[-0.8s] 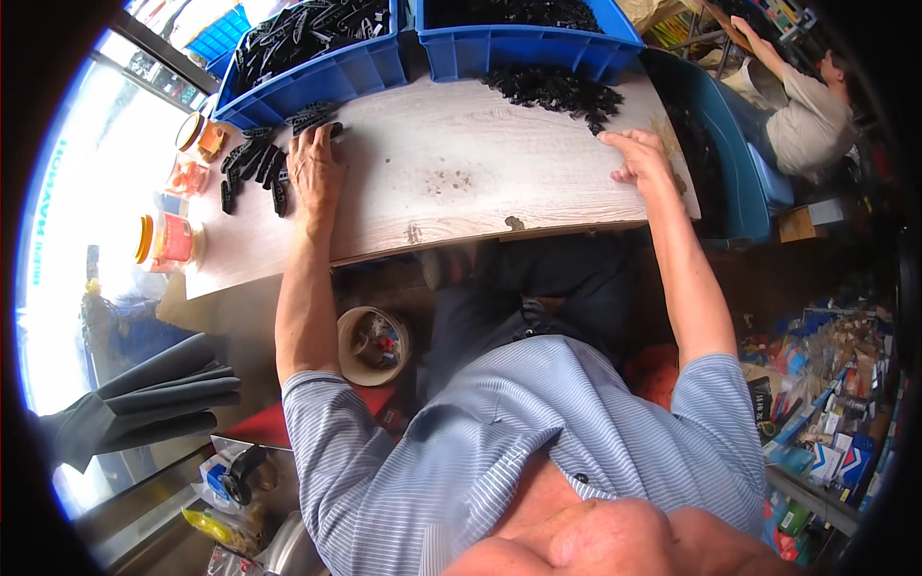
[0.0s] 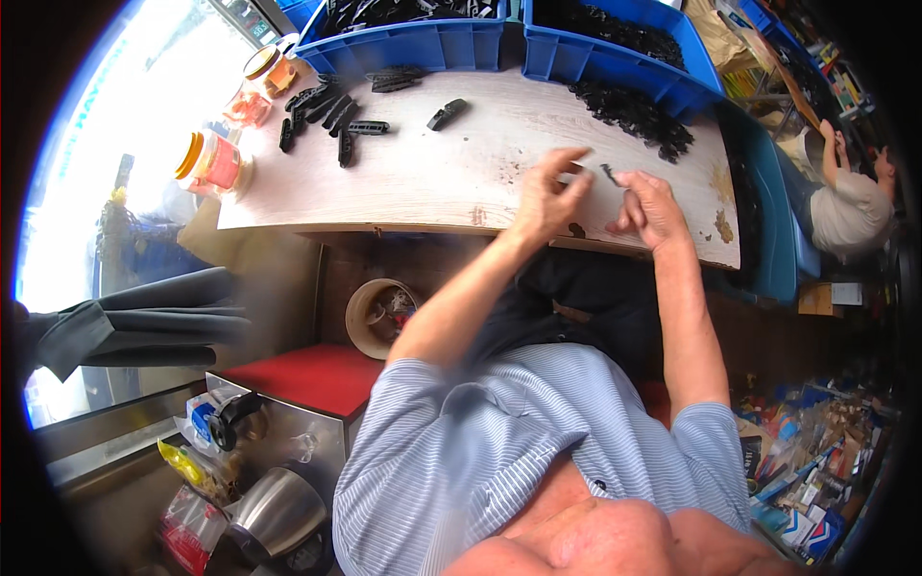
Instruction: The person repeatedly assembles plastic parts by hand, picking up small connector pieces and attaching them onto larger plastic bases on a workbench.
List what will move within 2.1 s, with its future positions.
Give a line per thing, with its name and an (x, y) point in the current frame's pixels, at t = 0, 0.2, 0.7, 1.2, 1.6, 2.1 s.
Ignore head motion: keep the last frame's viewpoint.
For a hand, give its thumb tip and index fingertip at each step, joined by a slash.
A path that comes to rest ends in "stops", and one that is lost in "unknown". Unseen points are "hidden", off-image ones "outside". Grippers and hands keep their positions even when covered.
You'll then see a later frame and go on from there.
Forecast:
black oblong plastic base: (448, 114) (448, 114) (448, 114) (445, 111) (470, 113) (499, 137)
small black connector piece: (609, 173) (604, 172) (590, 172) (591, 178) stops
left hand: (585, 172)/(584, 149) (604, 180)/(606, 173) (577, 158)/(582, 162) (487, 117)/(464, 112) (478, 122)/(459, 107) (498, 149)/(497, 133)
right hand: (624, 174)/(620, 181) (614, 176)/(607, 188) (602, 180)/(600, 176) (609, 179)/(608, 179) stops

